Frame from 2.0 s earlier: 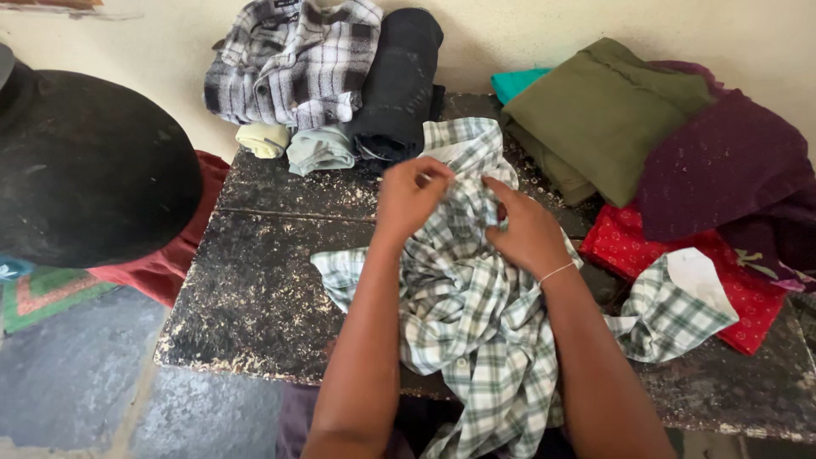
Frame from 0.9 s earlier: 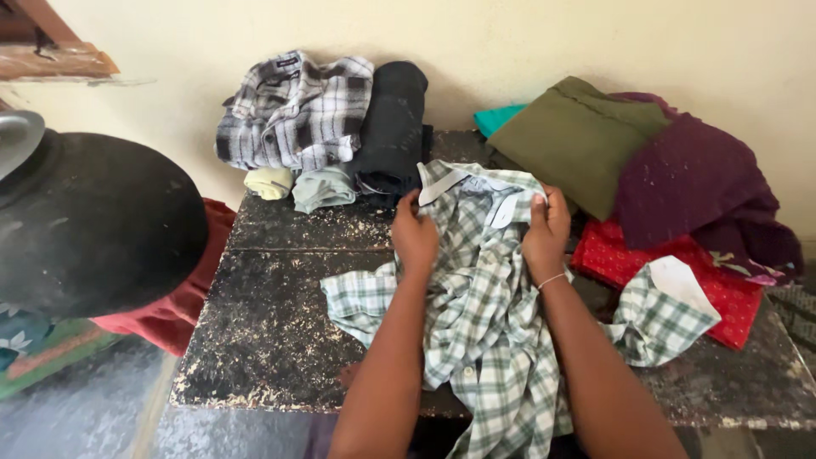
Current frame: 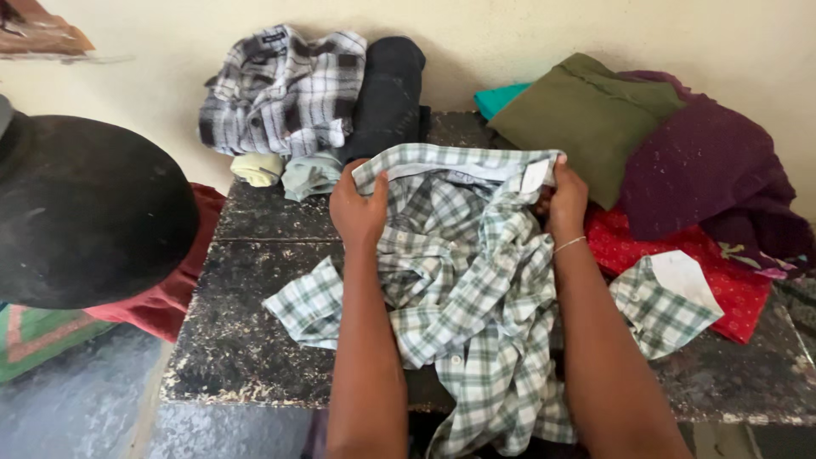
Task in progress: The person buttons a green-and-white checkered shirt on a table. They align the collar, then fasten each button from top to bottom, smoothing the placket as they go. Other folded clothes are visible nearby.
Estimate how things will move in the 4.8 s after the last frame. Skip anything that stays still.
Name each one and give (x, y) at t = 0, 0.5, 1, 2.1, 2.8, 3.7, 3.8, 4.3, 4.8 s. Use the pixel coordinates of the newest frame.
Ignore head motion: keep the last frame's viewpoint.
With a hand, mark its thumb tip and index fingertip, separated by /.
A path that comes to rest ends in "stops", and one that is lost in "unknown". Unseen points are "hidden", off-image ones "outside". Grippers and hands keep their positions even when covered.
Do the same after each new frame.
green-and-white checkered shirt: (469, 283) (462, 279) (466, 285) (478, 277) (480, 269) (479, 271) (479, 269) (479, 271) (484, 267)
left hand: (381, 173)/(365, 166) (365, 157)/(378, 165) (395, 179)/(409, 184) (357, 174)/(353, 154) (383, 185)/(381, 179) (356, 170)/(347, 152) (362, 170)/(356, 150) (372, 164)/(364, 162) (376, 151)/(359, 139)
right hand: (563, 156)/(546, 175) (477, 195)/(504, 172) (486, 180)/(499, 191) (589, 160)/(595, 132) (575, 169)/(594, 148) (595, 158)/(588, 144) (596, 155)/(589, 144) (556, 175)/(571, 165) (570, 154)/(574, 154)

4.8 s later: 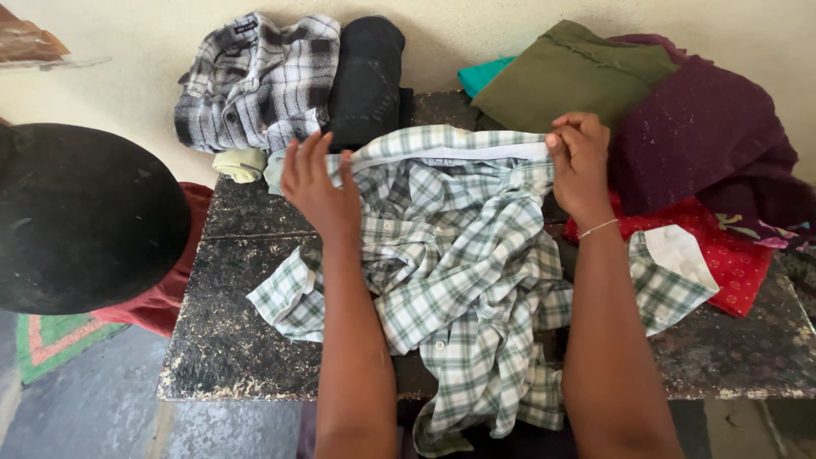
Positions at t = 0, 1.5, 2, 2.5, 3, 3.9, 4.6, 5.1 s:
green-and-white checkered shirt: (465, 259) (466, 278) (471, 269) (466, 275) (456, 268) (465, 271) (470, 267) (476, 264)
left hand: (347, 149)/(328, 137) (424, 178)/(432, 162) (405, 173)/(382, 150) (367, 168)/(355, 171) (372, 176)/(355, 133) (398, 184)/(378, 170) (445, 215)/(425, 222) (445, 305)/(434, 294)
right hand: (546, 136)/(551, 136) (490, 170)/(482, 157) (556, 145)/(553, 136) (559, 136)/(565, 130) (519, 152)/(577, 128) (498, 179)/(523, 171) (525, 198)/(536, 192) (496, 204)/(481, 192)

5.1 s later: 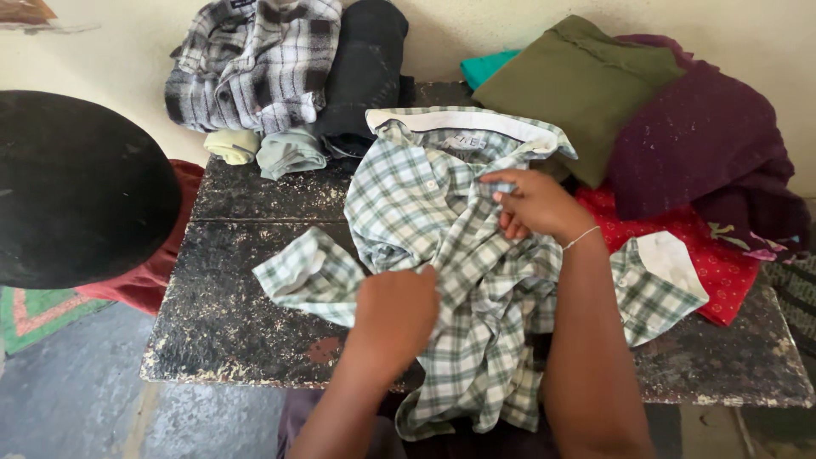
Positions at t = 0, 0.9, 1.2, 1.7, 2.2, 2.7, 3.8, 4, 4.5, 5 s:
left hand: (438, 294)/(428, 282) (480, 386)/(487, 375) outside/(677, 414) (434, 150)/(436, 144) (409, 173)/(400, 160) (416, 175)/(396, 160) (428, 194)/(421, 185) (428, 195)/(422, 186) (433, 188)/(430, 183) (453, 237)/(452, 230)
right hand: (497, 197)/(482, 183) (530, 253)/(490, 204) (611, 194)/(592, 176) (475, 190)/(493, 190) (496, 178)/(496, 183) (511, 187)/(510, 184) (494, 180)/(491, 178) (498, 188)/(497, 186) (479, 200)/(504, 209) (482, 216)/(493, 219)

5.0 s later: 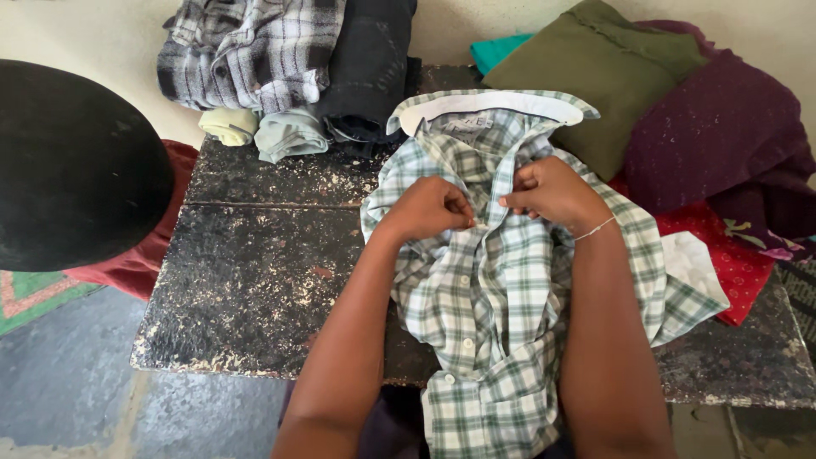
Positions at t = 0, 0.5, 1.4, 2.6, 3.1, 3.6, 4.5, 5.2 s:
left hand: (468, 226)/(467, 218) (449, 189)/(453, 183) (461, 175)/(465, 148) (461, 182)/(461, 171) (461, 175)/(458, 170) (461, 175)/(460, 161) (468, 170)/(463, 166) (469, 165)/(463, 162)
right hand: (500, 203)/(512, 207) (504, 172)/(516, 180) (495, 175)/(500, 177) (478, 163)/(486, 163) (483, 167)/(487, 161) (479, 176)/(478, 166) (476, 171)/(482, 164) (476, 167)/(480, 166)

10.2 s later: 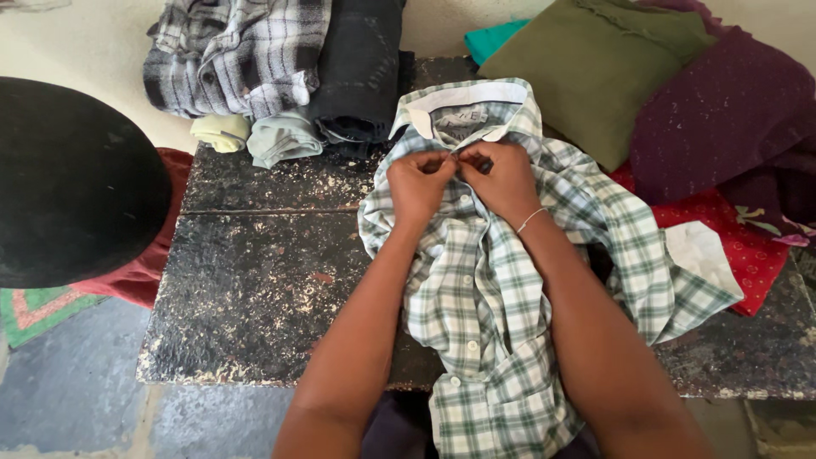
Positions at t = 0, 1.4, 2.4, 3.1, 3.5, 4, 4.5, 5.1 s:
left hand: (452, 161)/(447, 156) (452, 161)/(449, 160) (450, 162)/(435, 167) (446, 160)/(418, 173) (447, 156)/(432, 161) (447, 162)/(436, 163) (449, 161)/(443, 164) (448, 159)/(446, 156)

